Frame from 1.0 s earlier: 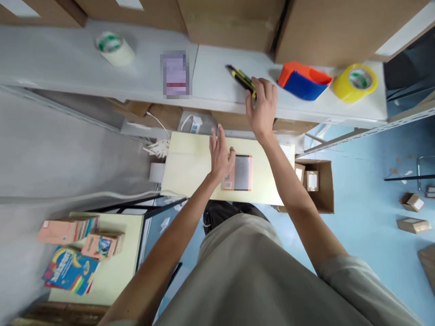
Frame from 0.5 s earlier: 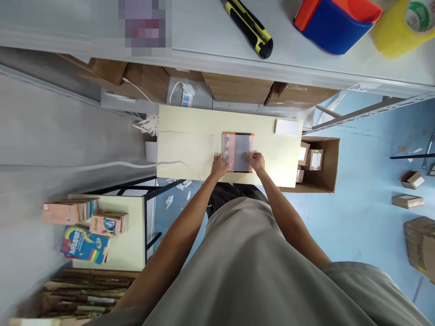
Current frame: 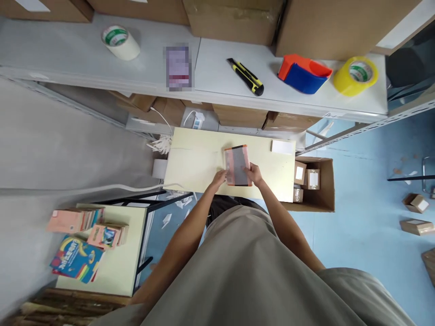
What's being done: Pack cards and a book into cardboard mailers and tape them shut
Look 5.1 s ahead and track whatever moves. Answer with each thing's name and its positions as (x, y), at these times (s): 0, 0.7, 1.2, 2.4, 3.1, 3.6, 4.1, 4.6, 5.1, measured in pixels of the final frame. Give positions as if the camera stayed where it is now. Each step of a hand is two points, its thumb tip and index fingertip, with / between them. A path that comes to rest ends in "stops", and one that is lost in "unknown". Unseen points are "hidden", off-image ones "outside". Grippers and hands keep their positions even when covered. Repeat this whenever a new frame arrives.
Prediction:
orange and grey book in a clear sleeve: (237, 166) (252, 164) (249, 159) (243, 166) (200, 157) (193, 149) (185, 146) (189, 147) (189, 147)
left hand: (230, 167)/(230, 168) (244, 169)/(243, 165) (254, 180)/(254, 171) (238, 171)/(228, 156) (186, 159)/(189, 162) (182, 150)/(181, 143) (169, 160)/(170, 152) (136, 226)/(137, 214) outside
right hand: (240, 165)/(246, 169) (264, 166)/(265, 162) (240, 163)/(245, 169) (251, 164)/(250, 171) (209, 155)/(220, 153) (190, 148)/(196, 152) (181, 155)/(187, 156) (148, 208)/(161, 212) (71, 312)/(96, 295)

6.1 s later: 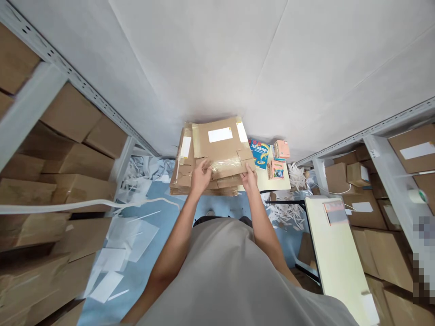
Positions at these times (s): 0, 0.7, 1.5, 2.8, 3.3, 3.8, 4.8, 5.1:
cardboard mailer box with white labels: (221, 147) (253, 129) (330, 232) (358, 264) (360, 270) (359, 270) (362, 275) (360, 275)
left hand: (210, 167)/(208, 160) (220, 154)/(215, 149) (315, 196)/(316, 185) (367, 237)/(363, 235) (378, 251)/(367, 246) (379, 255)/(362, 248) (360, 257)/(369, 256) (358, 258)/(365, 255)
right hand: (246, 160)/(246, 161) (278, 161)/(278, 156) (367, 273)/(357, 270) (388, 308)/(369, 300) (399, 304)/(382, 297) (395, 306)/(379, 299) (400, 306)/(394, 307) (396, 305)/(384, 298)

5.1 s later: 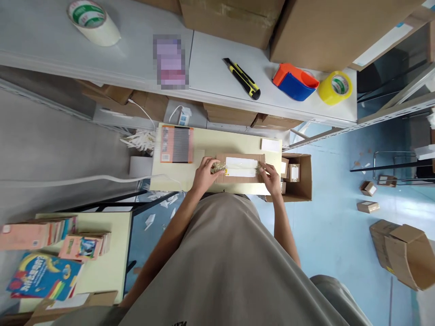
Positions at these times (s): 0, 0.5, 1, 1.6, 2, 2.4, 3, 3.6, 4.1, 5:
cardboard mailer box with white labels: (241, 168) (240, 169) (239, 168) (240, 167) (240, 167) (240, 167) (240, 167) (230, 167) (246, 165) (250, 164)
orange and blue tape dispenser: (295, 82) (295, 82) (295, 82) (290, 83) (288, 87) (249, 142) (221, 164) (220, 177) (239, 172) (219, 168)
left hand: (221, 171)/(219, 163) (221, 168)/(219, 162) (220, 166)/(219, 162) (279, 117)/(287, 111) (256, 134)/(262, 126) (235, 162)/(236, 161) (184, 167)/(197, 154) (195, 167)/(204, 170) (206, 165)/(207, 170) (219, 167)/(216, 162)
right hand: (261, 168)/(259, 162) (261, 167)/(259, 165) (259, 167)/(257, 164) (292, 91)/(299, 79) (284, 94)/(290, 93) (240, 161)/(242, 148) (214, 178)/(219, 167) (208, 182)/(230, 183) (224, 178)/(251, 181) (201, 171)/(230, 176)

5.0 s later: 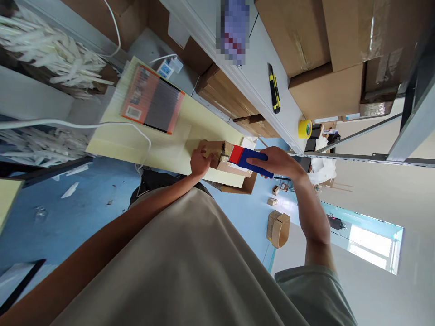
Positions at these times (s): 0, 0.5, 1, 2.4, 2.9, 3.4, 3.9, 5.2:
cardboard mailer box with white labels: (224, 157) (228, 159) (228, 161) (218, 158) (223, 158) (223, 159) (227, 157) (270, 170)
orange and blue tape dispenser: (250, 160) (253, 166) (253, 167) (261, 170) (250, 168) (252, 169) (249, 168) (293, 114)
left hand: (212, 153)/(207, 147) (222, 162)/(225, 154) (221, 167)/(220, 156) (206, 148)/(206, 148) (210, 148)/(209, 148) (209, 148)/(207, 147) (211, 146)/(209, 147) (282, 142)/(291, 131)
right hand: (244, 160)/(259, 170) (247, 166)/(263, 174) (246, 169)/(260, 171) (261, 170)/(265, 174) (251, 170)/(253, 171) (253, 171)/(254, 171) (251, 170)/(251, 171) (295, 125)/(296, 115)

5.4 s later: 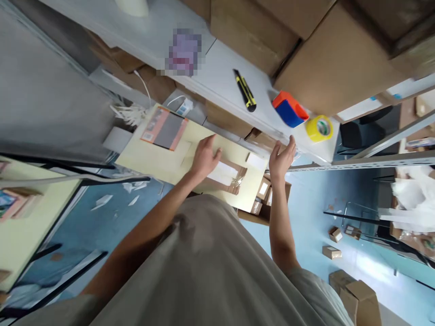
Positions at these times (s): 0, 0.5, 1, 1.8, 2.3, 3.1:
cardboard mailer box with white labels: (223, 173) (214, 173) (210, 152) (210, 164) (218, 154) (218, 159)
left hand: (218, 150)/(217, 136) (203, 169)/(198, 173) (185, 162)/(190, 156) (196, 157)/(194, 143) (189, 161)/(191, 144) (177, 153)/(178, 140)
right hand: (279, 144)/(287, 134) (234, 178)/(231, 185) (226, 185)/(227, 186) (234, 173)/(236, 170) (237, 178)/(239, 173) (248, 168)/(244, 166)

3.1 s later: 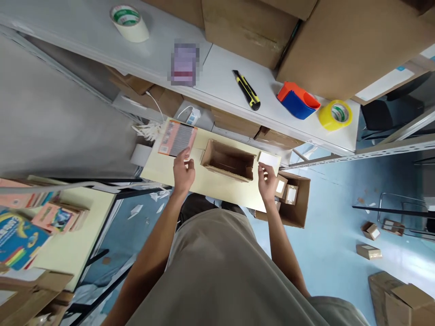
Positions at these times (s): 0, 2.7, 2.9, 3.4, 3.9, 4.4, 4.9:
orange and grey book in a clear sleeve: (177, 139) (169, 129) (202, 135) (238, 144) (233, 166) stops
right hand: (261, 167)/(257, 165) (179, 143)/(190, 143) (213, 150)/(220, 151) (249, 178)/(253, 167) unknown

